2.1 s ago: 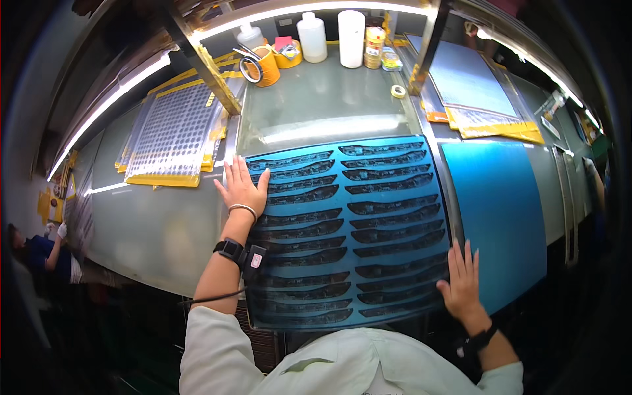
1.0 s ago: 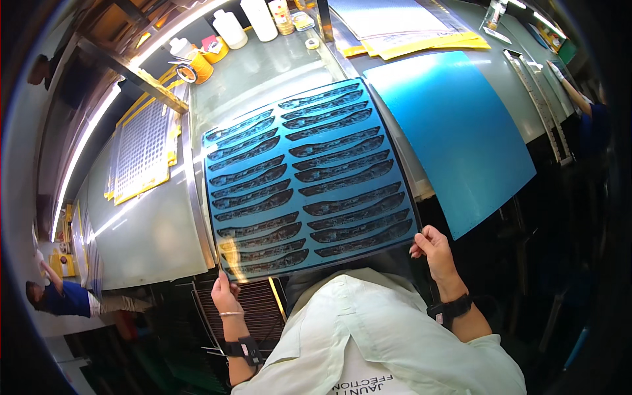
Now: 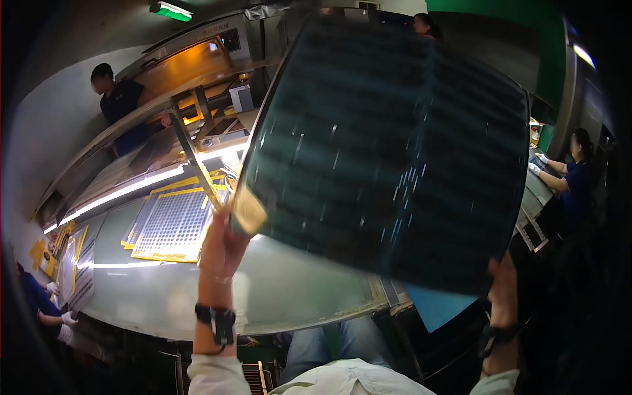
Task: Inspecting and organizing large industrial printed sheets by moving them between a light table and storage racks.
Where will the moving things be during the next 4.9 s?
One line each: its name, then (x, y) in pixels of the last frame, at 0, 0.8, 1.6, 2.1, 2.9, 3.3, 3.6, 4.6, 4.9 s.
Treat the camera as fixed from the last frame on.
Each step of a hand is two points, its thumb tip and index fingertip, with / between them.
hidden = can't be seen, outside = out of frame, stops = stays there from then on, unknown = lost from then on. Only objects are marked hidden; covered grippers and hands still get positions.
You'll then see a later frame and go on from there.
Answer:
plain blue sheet: (439, 304) (439, 304) (468, 282) hidden (501, 383) (504, 378) (506, 374) (508, 366) hidden
left hand: (222, 221)/(240, 207) (416, 325)/(415, 331) (338, 318)/(337, 322) (346, 328)/(345, 330) (285, 333)/(288, 329) (287, 326)/(297, 324) (309, 313)/(319, 311) (300, 302)/(306, 296) (292, 307)/(296, 299)
right hand: (485, 260)/(484, 239) (483, 187)/(488, 186) (471, 329)/(469, 319) unknown

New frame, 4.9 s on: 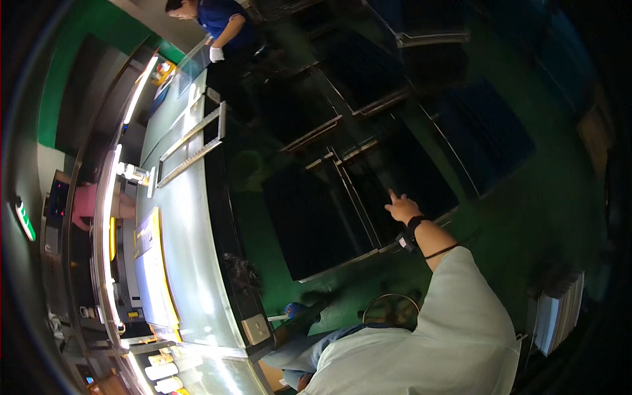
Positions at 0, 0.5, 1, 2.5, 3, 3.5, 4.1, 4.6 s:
copper-edged pale blue board: hidden hidden hidden hidden (480, 380) (479, 377) outside outside
left hand: (293, 372)/(287, 366) (328, 388)/(318, 387) outside outside (478, 370)/(483, 365) (486, 368)/(487, 364) outside outside
right hand: (390, 206)/(392, 190) (314, 334)/(302, 329) (146, 386)/(142, 384) outside outside outside outside outside

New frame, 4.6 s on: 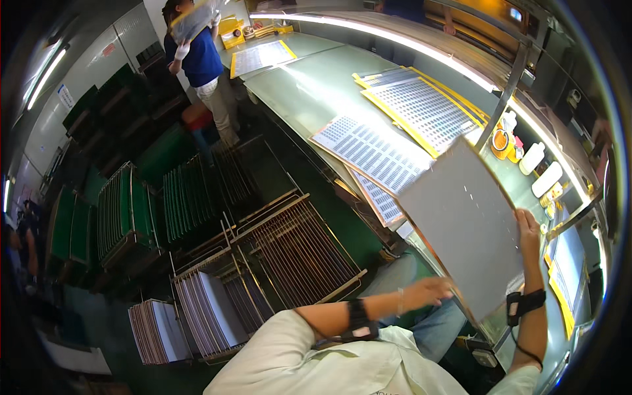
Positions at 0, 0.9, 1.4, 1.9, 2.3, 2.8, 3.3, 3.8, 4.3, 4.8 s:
copper-edged pale blue board: (370, 153) (367, 171) (367, 173) (367, 176) (360, 173) stops
copper-edged pale blue board: (469, 227) (474, 273) stops
clear film printed with bars and crosses: (370, 153) (367, 171) (367, 172) (375, 159) (416, 83) (462, 267) (479, 281) (476, 279) stops
left hand: (449, 292)/(455, 285) (376, 215)/(375, 206) (349, 201)/(369, 216) (351, 195)/(366, 212) (349, 187)/(346, 200) (380, 232)/(388, 248) (420, 258)/(419, 254) (414, 257)/(413, 251) (417, 260)/(415, 258) (417, 260)/(433, 249)
right hand: (518, 216)/(516, 213) (429, 238)/(428, 212) (380, 239)/(382, 225) (406, 196)/(402, 196) (484, 126)/(481, 125) (483, 334)/(487, 327) (491, 345)/(493, 347) (488, 344)/(491, 347) (492, 346)/(493, 350) (496, 341)/(506, 326)

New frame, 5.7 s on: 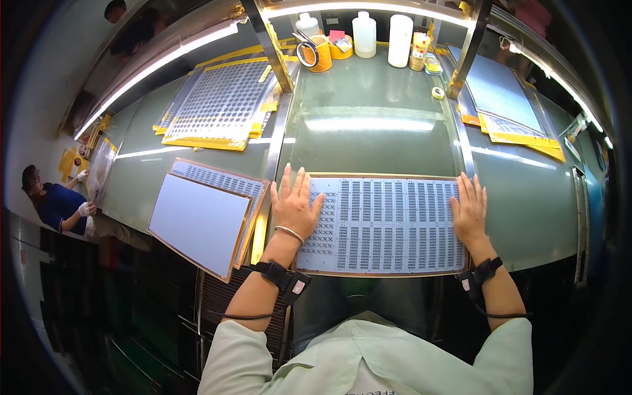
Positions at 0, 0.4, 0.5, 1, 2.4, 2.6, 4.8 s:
copper-edged pale blue board: (225, 182) (225, 182) (225, 182) (225, 182) (176, 235) (204, 247) (221, 354)
copper-edged pale blue board: (380, 224) (380, 224) (380, 224) (380, 218) (211, 206) stops
clear film printed with bars and crosses: (380, 224) (380, 224) (380, 224) (380, 219) (211, 206) stops
clear film printed with bars and ovals: (225, 182) (225, 182) (225, 182) (225, 182) (184, 226) (205, 246) (384, 226)
left hand: (322, 197)/(307, 175) (315, 198)/(300, 173) (314, 205)/(298, 179) (297, 253)/(303, 266) (178, 296)/(195, 267) (192, 286)/(205, 258) (249, 362)/(252, 363)
right hand: (455, 199)/(462, 180) (453, 254)/(466, 221) (449, 281)/(462, 242) (461, 267)/(466, 249) (235, 267)/(214, 259) (248, 306)/(233, 299) (465, 211)/(462, 195)

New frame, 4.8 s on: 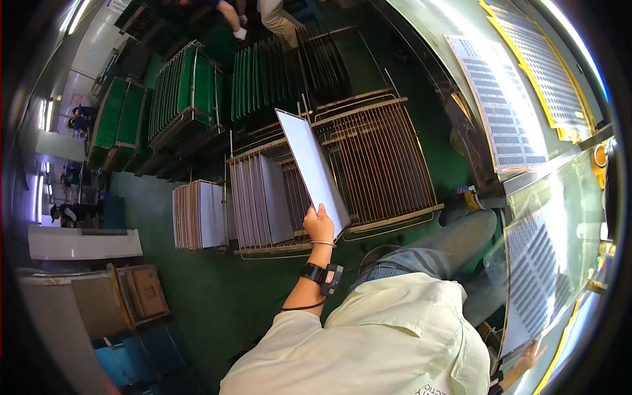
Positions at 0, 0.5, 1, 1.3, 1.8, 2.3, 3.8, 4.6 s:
copper-edged pale blue board: (538, 276) (538, 276) (538, 276) (528, 287) (526, 281) stops
copper-edged pale blue board: (313, 170) (327, 167) (331, 164) hidden hidden hidden hidden hidden
clear film printed with bars and ovals: (525, 276) (515, 293) (513, 288) (510, 288) (538, 287) (531, 289) (532, 282) (535, 287)
left hand: (321, 205)/(319, 207) (332, 206)/(330, 206) (335, 197)/(333, 202) (379, 196)/(360, 177) (506, 234)/(504, 234) (502, 222)/(496, 224) (492, 228)/(491, 221) (487, 220)/(499, 214)
right hand: (546, 333)/(552, 326) (530, 345)/(533, 338) (519, 353)/(530, 339) (521, 355)/(520, 352) (496, 363)/(497, 362) (489, 357)/(485, 361) (489, 360)/(485, 363) (519, 346)/(530, 341)

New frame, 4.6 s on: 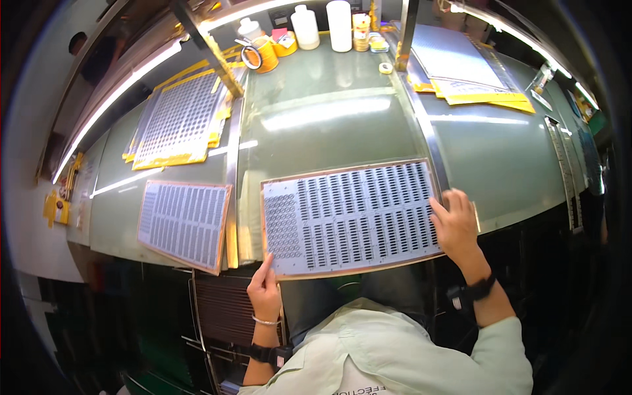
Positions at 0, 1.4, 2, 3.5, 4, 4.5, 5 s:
left hand: (270, 271)/(268, 255) (270, 274)/(267, 260) (271, 274)/(269, 260) (295, 211)/(284, 190) (270, 221)/(253, 200) (409, 210)/(405, 174) (406, 207)/(404, 178)
right hand: (438, 215)/(436, 198) (427, 183)/(428, 164) (429, 185)/(429, 167) (439, 186)/(438, 166) (417, 209)/(415, 179) stops

